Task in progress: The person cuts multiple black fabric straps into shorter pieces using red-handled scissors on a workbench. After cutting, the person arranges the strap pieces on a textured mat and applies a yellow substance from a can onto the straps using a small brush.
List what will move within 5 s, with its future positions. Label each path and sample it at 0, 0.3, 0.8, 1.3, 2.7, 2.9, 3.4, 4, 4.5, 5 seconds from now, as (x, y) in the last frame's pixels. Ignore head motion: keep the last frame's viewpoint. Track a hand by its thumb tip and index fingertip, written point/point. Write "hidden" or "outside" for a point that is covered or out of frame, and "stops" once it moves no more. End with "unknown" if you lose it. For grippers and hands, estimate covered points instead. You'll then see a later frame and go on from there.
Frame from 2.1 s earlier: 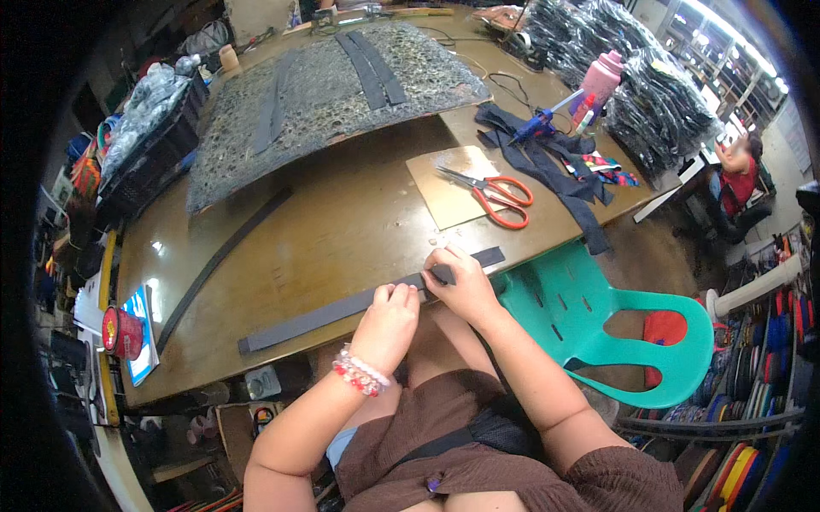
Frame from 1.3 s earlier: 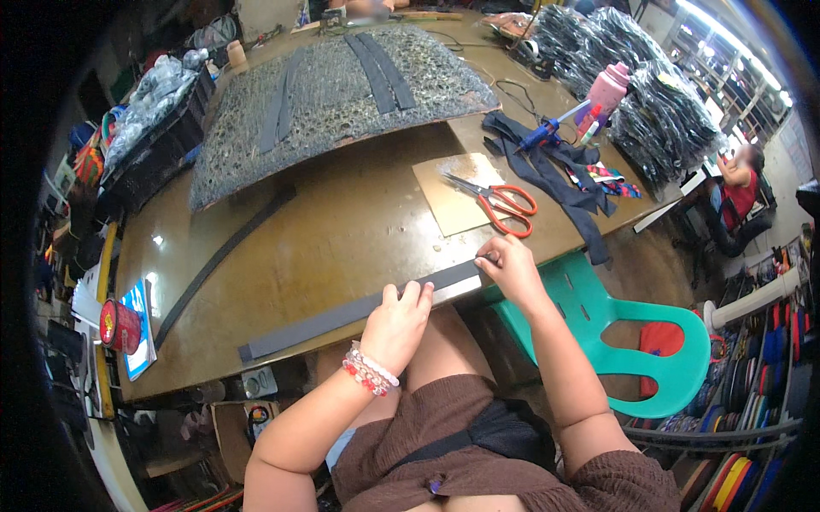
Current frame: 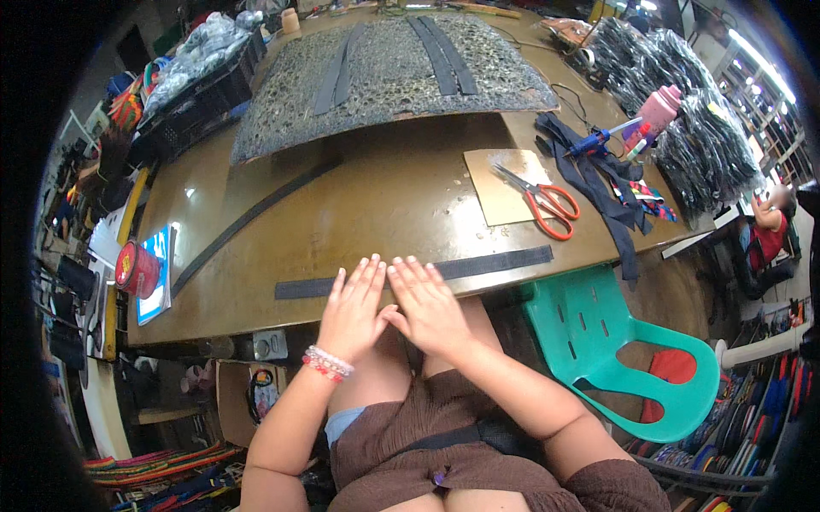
red-handled scissors: (538, 198) (538, 198) (533, 193) (531, 208) (419, 334) (420, 331) (429, 325) (436, 321) (436, 330) (437, 333)
black layered strap: (416, 273) (411, 277) (412, 276) (328, 276) (370, 277) (376, 278) (392, 280) (386, 259) (384, 255) (378, 243)
left hand: (387, 309)/(380, 263) (297, 311)/(279, 274) (361, 294)/(361, 276) (352, 305)/(355, 295) (380, 295)/(363, 261) (385, 300)/(366, 264) (405, 315)/(386, 274) (390, 281)/(375, 239) (402, 309)/(391, 261) (388, 294)/(379, 254)
right hand: (384, 315)/(395, 265) (514, 283)/(527, 248) (555, 217)/(554, 201) (545, 234)/(554, 231) (416, 351)/(408, 349) (419, 350)/(412, 348) (422, 335)/(424, 347) (436, 342)/(426, 339) (443, 362)/(424, 347) (439, 365)/(419, 346)

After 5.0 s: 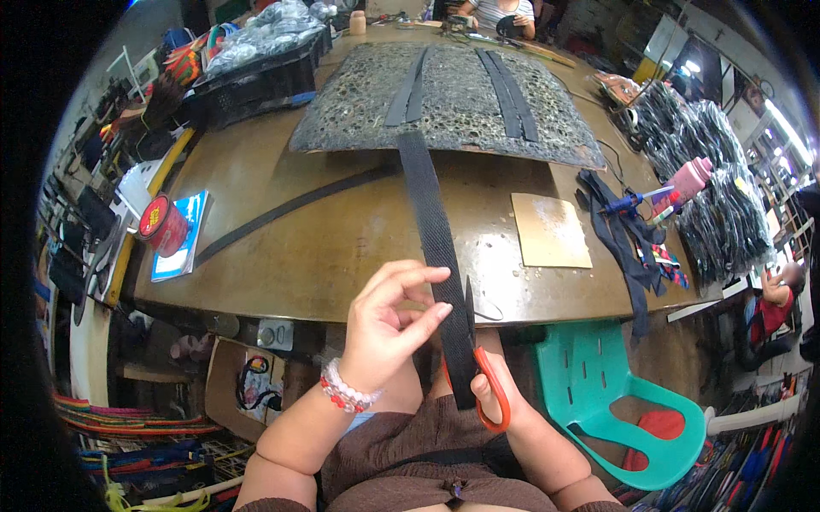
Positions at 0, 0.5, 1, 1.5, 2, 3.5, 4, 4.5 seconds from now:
red-handled scissors: (479, 353) (482, 341) (480, 345) (488, 346) (499, 344) (567, 256) stops
black layered strap: (442, 262) (451, 265) (457, 255) (469, 267) (480, 273) (327, 184) (302, 201) (289, 208)
thin black trimmed sliver: (489, 315) (489, 315) (489, 315) (489, 315) (489, 315) (489, 315) (477, 289) (464, 264)
left hand: (441, 310)/(443, 272) (449, 329)/(454, 290) (444, 326)/(446, 287) (453, 340)/(459, 307) (460, 294)/(463, 259) (214, 210)/(199, 193) (215, 236)/(202, 224) (250, 239)/(239, 219)
right hand: (475, 383)/(448, 364) (484, 378)/(451, 357) (475, 376)/(442, 345) (473, 367)/(466, 360) (499, 385)/(452, 340) (562, 273)/(577, 266) (472, 299)/(481, 293) (488, 256)/(484, 247)

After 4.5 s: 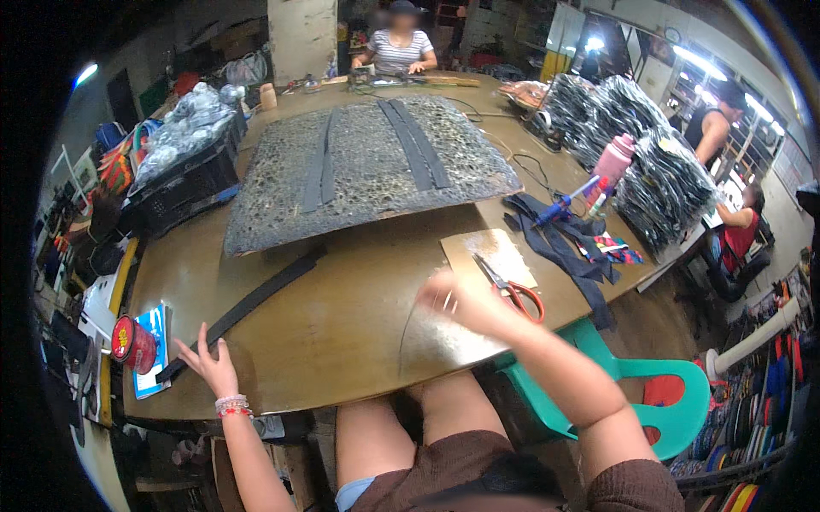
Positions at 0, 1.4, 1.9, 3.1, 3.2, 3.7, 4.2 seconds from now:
black webbing strap: (424, 142) (420, 139) (419, 135) (391, 350) stops
left hand: (215, 342)/(199, 326) (230, 345)/(221, 332) (223, 341)/(216, 331) (249, 356)/(239, 342) (256, 320)/(251, 307) (320, 193)/(305, 186) (313, 173)/(307, 186)
right hand: (429, 312)/(423, 305) (437, 202)/(447, 200) (436, 172)/(446, 163) (505, 311)/(511, 294) (499, 312)/(508, 291) (497, 297)/(506, 284) (497, 293)/(507, 280)

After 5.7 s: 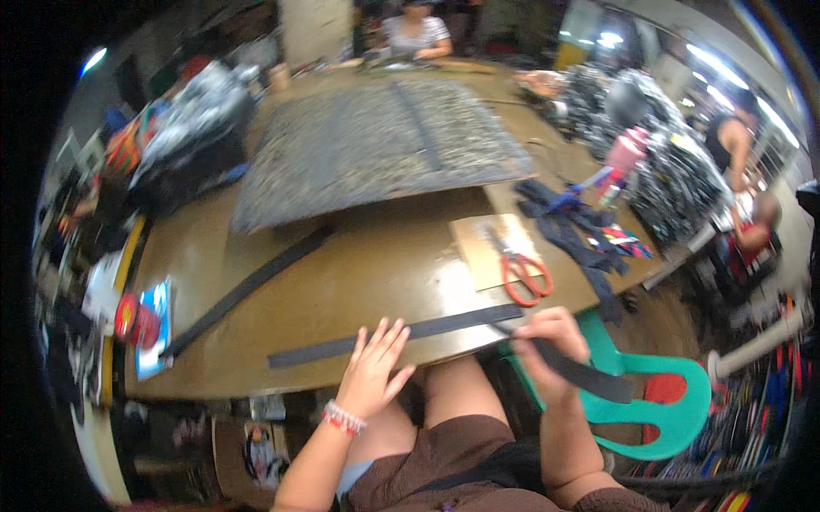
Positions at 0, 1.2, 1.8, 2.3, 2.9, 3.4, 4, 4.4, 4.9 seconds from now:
black webbing strap: (410, 330) (456, 321) (460, 320) (463, 319) (484, 318) (479, 321) (410, 332) (407, 333) (398, 335)
dark gray backing strip: (564, 362) (361, 335) (365, 331) (362, 337) (369, 334) (390, 330) (392, 330) (407, 326) (397, 333)
left hand: (408, 368)/(401, 330) (283, 377)/(282, 370) (280, 376)/(280, 369) (285, 378)/(282, 362) (282, 374)/(284, 362) (280, 374)/(283, 360) (316, 360)/(315, 342) (353, 364)/(366, 341) (352, 366)/(377, 334)
right hand: (510, 341)/(516, 336) (308, 342)/(317, 338) (310, 340)/(319, 338) (310, 343)/(318, 340) (356, 333)/(353, 328) (375, 329)/(383, 325) (376, 331)/(382, 324) (424, 316)/(427, 311) (431, 320)/(438, 316)

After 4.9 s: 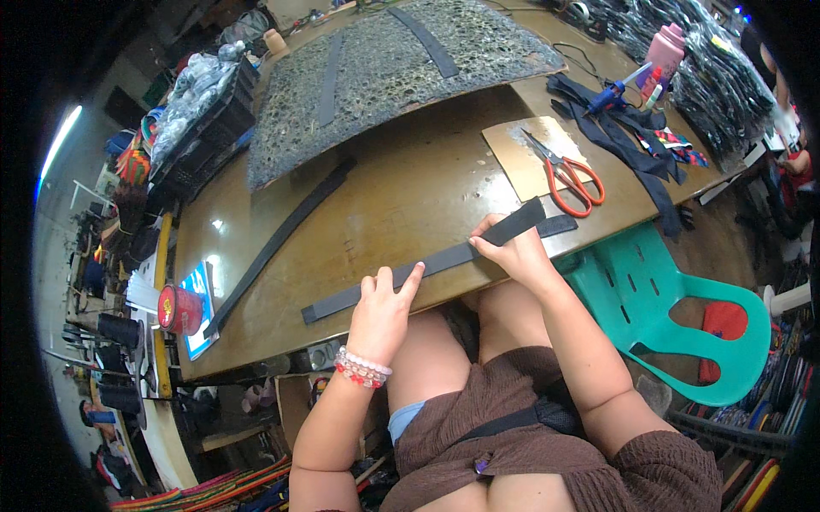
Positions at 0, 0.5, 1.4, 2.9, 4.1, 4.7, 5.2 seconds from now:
red-handled scissors: (564, 174) (564, 174) (564, 174) (564, 174) (556, 173) (548, 247) (507, 360)
black webbing strap: (442, 262) (443, 267) (447, 263) (418, 285) (406, 238) (439, 254) (438, 268)
left hand: (393, 304)/(416, 265) (434, 291)/(440, 269) (434, 292)/(457, 256) (362, 332)/(336, 296) (367, 304)/(361, 286) (444, 283)/(433, 243) (446, 290)/(417, 235)
right hand: (474, 242)/(481, 237) (466, 236)/(472, 230) (525, 226)/(528, 218) (497, 289)/(501, 240) (566, 198)/(575, 177) (546, 277)/(544, 260) (498, 391)/(492, 382)

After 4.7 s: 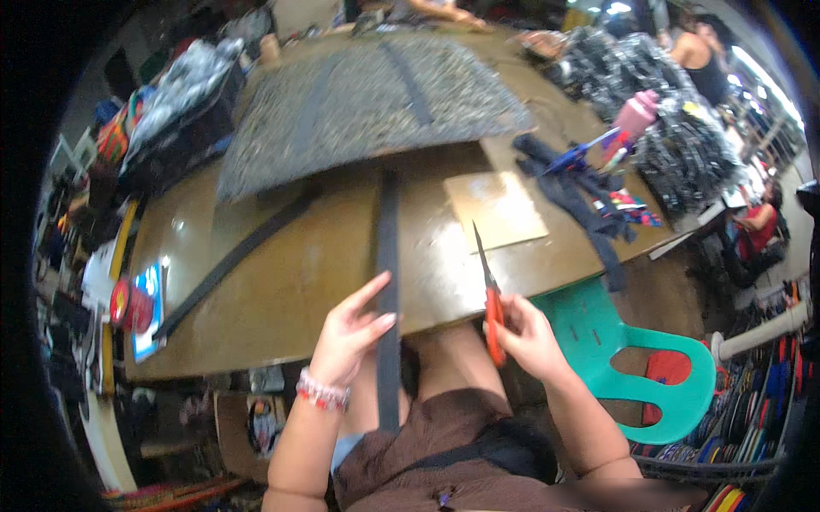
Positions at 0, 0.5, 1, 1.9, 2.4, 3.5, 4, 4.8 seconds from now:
red-handled scissors: (492, 297) (446, 399) (461, 408) (464, 402) (458, 391) (457, 390) (462, 387) (460, 401)
black webbing strap: (388, 294) (386, 308) (384, 296) (382, 294) (386, 297) (393, 309) (405, 314) (394, 320)
left hand: (390, 322)/(384, 283) (391, 330)/(370, 274) (393, 310)/(356, 260) (398, 313)/(355, 260) (401, 320)/(358, 265) (413, 344)/(374, 290) (426, 354)/(388, 296) (411, 348)/(366, 291)
right hand: (488, 325)/(488, 308) (435, 427)/(430, 418) (464, 438)/(456, 436) (450, 428)/(459, 431) (447, 413)/(452, 423) (461, 415)/(442, 417) (459, 406)/(450, 413) (475, 425)/(453, 437)

